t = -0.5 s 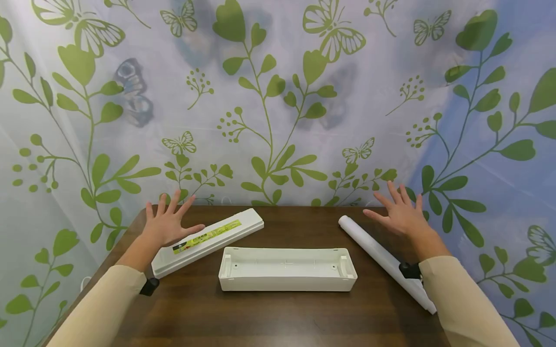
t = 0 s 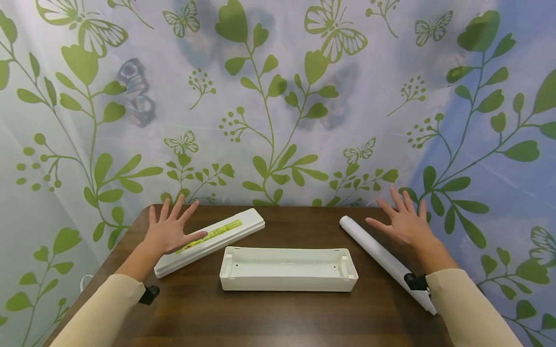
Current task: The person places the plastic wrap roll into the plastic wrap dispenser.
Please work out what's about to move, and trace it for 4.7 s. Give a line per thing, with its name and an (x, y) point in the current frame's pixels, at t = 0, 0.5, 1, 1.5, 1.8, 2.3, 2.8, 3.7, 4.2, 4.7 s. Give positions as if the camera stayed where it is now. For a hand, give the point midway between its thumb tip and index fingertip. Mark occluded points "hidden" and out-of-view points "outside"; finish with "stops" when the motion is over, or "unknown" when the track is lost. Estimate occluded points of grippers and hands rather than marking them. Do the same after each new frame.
right hand: (379, 209) (376, 221) (379, 235) (387, 249) (393, 256) (399, 263) (400, 266) stops

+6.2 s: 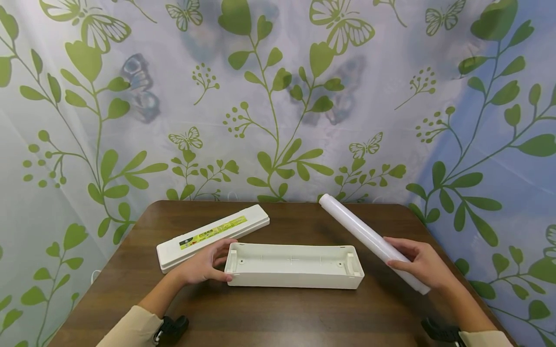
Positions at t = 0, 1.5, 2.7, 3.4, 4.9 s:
white plastic wrap roll: (373, 241) (335, 243) (313, 249) (301, 255) (296, 261)
right hand: (390, 252) (359, 251) (339, 254) (329, 258) (319, 262)

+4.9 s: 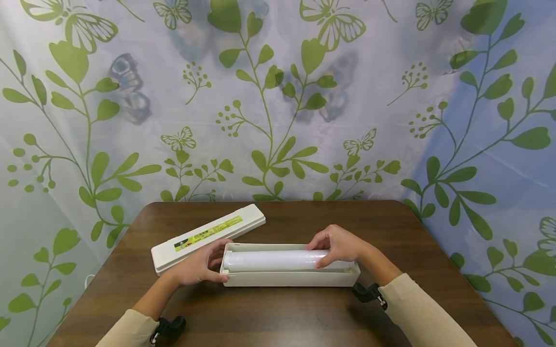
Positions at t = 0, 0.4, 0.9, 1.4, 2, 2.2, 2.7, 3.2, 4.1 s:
right hand: (314, 261) (314, 262) (315, 262) (315, 263) (320, 259) (325, 258) (337, 251) (348, 247) (358, 251)

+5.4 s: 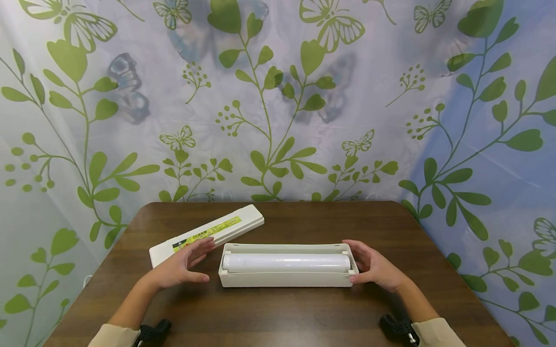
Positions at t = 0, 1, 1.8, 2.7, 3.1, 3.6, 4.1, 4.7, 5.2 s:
left hand: (213, 259) (187, 256) (175, 256) (170, 257) stops

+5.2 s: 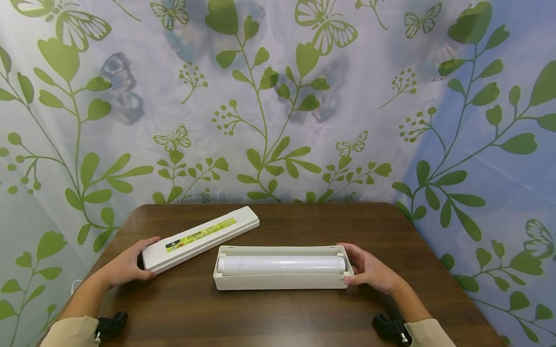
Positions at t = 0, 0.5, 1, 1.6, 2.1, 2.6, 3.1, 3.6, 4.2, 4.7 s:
white dispenser lid with green label: (202, 237) (202, 237) (203, 234) (205, 229) (208, 229) (211, 226) (217, 221) (225, 218) (233, 217) (240, 216)
left hand: (161, 256) (160, 256) (162, 253) (167, 246) (169, 246) (169, 243) (175, 238) (180, 235) (187, 233) (191, 231)

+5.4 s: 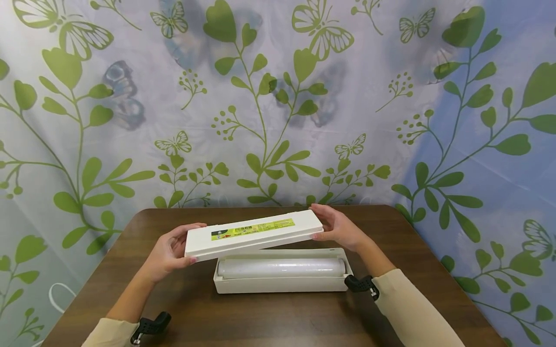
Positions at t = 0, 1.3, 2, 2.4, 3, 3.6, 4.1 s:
white dispenser lid with green label: (254, 233) (265, 234) (273, 238) (277, 243) (282, 249) (283, 253) (283, 254)
left hand: (202, 244) (211, 240) (218, 242) (223, 247) (227, 253) (230, 255) (230, 257)
right hand: (316, 222) (325, 228) (333, 237) (336, 243) (339, 250) (340, 253) (340, 255)

